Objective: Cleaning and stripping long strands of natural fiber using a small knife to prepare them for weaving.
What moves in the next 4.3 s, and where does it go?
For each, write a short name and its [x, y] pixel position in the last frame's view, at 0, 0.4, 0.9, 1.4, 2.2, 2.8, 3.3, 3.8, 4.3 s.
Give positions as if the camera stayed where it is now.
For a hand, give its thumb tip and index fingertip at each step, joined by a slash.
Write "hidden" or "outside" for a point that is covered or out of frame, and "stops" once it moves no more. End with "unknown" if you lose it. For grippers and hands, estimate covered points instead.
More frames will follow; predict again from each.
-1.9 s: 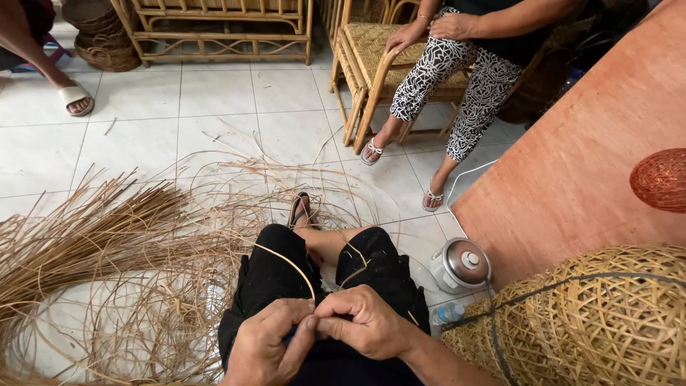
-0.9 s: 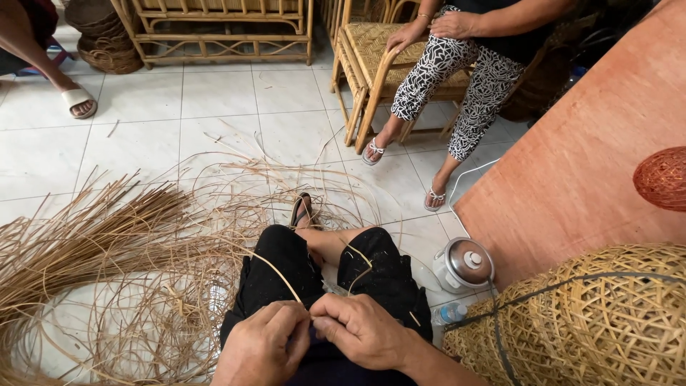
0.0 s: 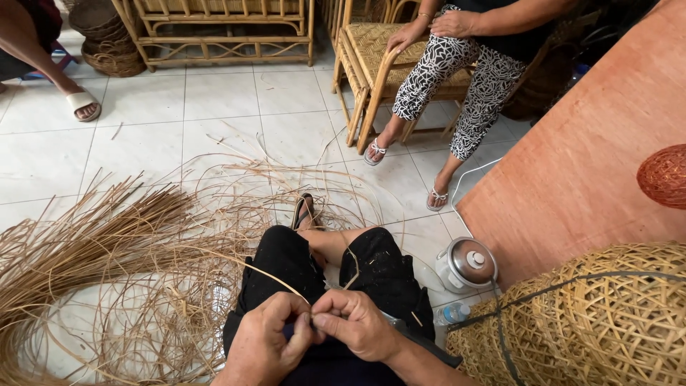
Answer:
long thin rattan strand: [303, 299] [289, 296] [300, 302] [288, 291] [318, 316] [307, 305] [316, 312] [313, 315] [313, 308]
left hand: [306, 322]/[301, 321] [312, 334]/[312, 320] [311, 339]/[312, 331] [309, 325]/[308, 318] [319, 327]/[317, 314] [313, 311]/[307, 310] [312, 301]/[306, 305] [305, 316]/[288, 321] [305, 306]/[305, 318]
right hand: [318, 323]/[315, 324] [323, 328]/[322, 333] [326, 332]/[323, 336] [323, 319]/[318, 322] [335, 325]/[320, 325] [328, 314]/[313, 318] [331, 315]/[311, 314] [335, 318]/[319, 324] [329, 314]/[319, 317]

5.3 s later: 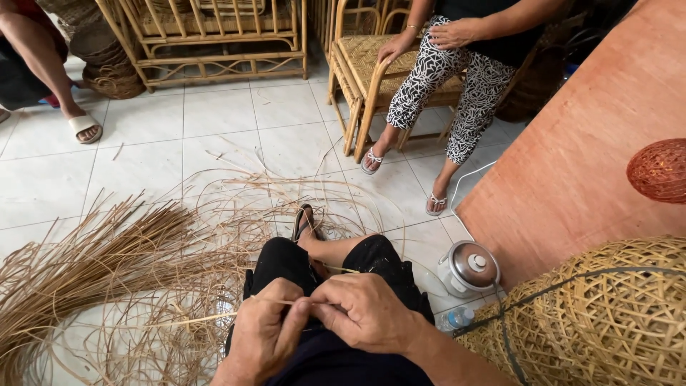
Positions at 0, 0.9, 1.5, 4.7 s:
long thin rattan strand: [309, 303] [284, 323] [282, 338] [241, 307]
small knife with dark handle: [417, 337] [417, 337] [400, 327] hidden
left hand: [305, 302]/[303, 308] [265, 314]/[271, 325] [266, 330]/[269, 340] [283, 298]/[281, 310]
right hand: [314, 311]/[319, 310] [459, 344]/[457, 325] [416, 360]/[416, 326] unknown

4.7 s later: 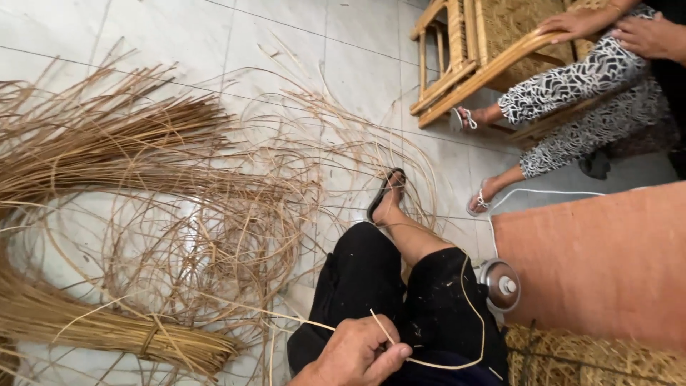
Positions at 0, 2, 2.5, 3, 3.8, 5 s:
long thin rattan strand: [334, 329] [333, 335] [335, 334] [353, 337] [370, 333] [382, 336]
left hand: [403, 350]/[389, 358] [400, 350]/[389, 357] [401, 351]/[390, 356] [439, 375]/[437, 316] [461, 362]/[458, 352] [461, 345]/[454, 347]

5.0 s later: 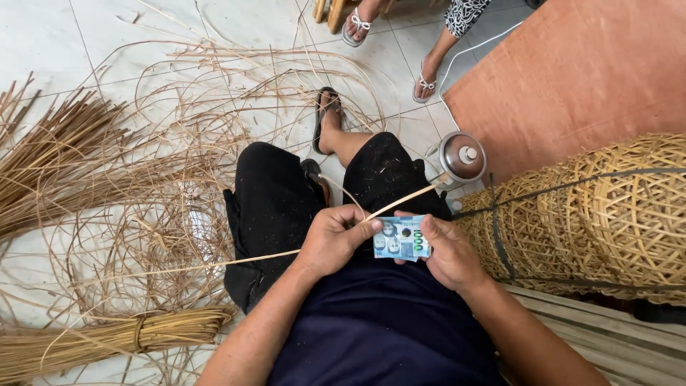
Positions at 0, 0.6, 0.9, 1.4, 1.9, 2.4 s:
long thin rattan strand: [299, 252] [280, 257] [278, 260] [326, 206] [325, 211] [323, 213]
blue 1000 banknote: [401, 236] [369, 205] [375, 214] [466, 105] outside outside
blue 1000 banknote: [397, 252] [432, 240] [409, 255] [502, 149] outside outside
left hand: [378, 226]/[374, 231] [350, 207]/[349, 197] [359, 213]/[352, 200] [337, 209]/[334, 196] [331, 214]/[332, 204] [328, 216]/[331, 206]
right hand: [427, 213]/[395, 212] [440, 213]/[422, 210] [395, 222]/[386, 218] [481, 119]/[486, 126] outside outside

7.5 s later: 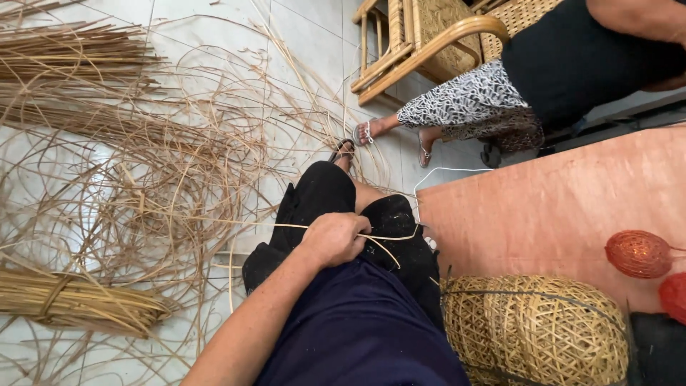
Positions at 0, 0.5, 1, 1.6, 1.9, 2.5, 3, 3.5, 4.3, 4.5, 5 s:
long thin rattan strand: [309, 227] [312, 227] [308, 223] [423, 267] [453, 262] [468, 270] [471, 286] [469, 270] [447, 256] [439, 257] [475, 258]
left hand: [364, 237]/[362, 235] [365, 238]/[363, 236] [365, 238]/[362, 233] [424, 267]/[414, 266] [461, 271]/[452, 264] [473, 259]/[459, 265] [472, 285]/[456, 272] [498, 293]/[497, 275] [446, 230]/[432, 238] [446, 231]/[427, 234] [508, 282]/[492, 262]

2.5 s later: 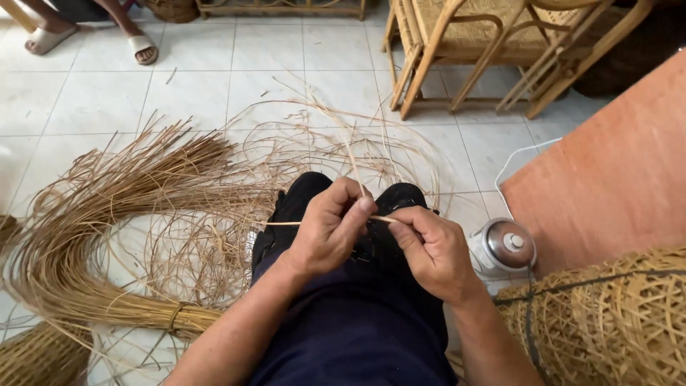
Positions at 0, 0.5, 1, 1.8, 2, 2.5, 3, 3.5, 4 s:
long thin rattan strand: [377, 218] [397, 235] [393, 218] [368, 211] [368, 216] [383, 203] [371, 202] [368, 220] [395, 204]
left hand: [368, 204]/[368, 216] [391, 233]/[383, 225] [416, 232]/[412, 212] [340, 186]/[343, 200] [351, 188]/[346, 198] [411, 215]/[391, 200] [362, 171]/[362, 185] [381, 180]/[362, 186] [403, 208]/[389, 207]
right hand: [395, 223]/[386, 229] [387, 234]/[386, 234] [418, 215]/[404, 218] [400, 217]/[393, 215] [392, 223]/[391, 211] [411, 207]/[398, 214] [406, 217]/[387, 213] [385, 233]/[376, 222] [406, 214]/[395, 220]

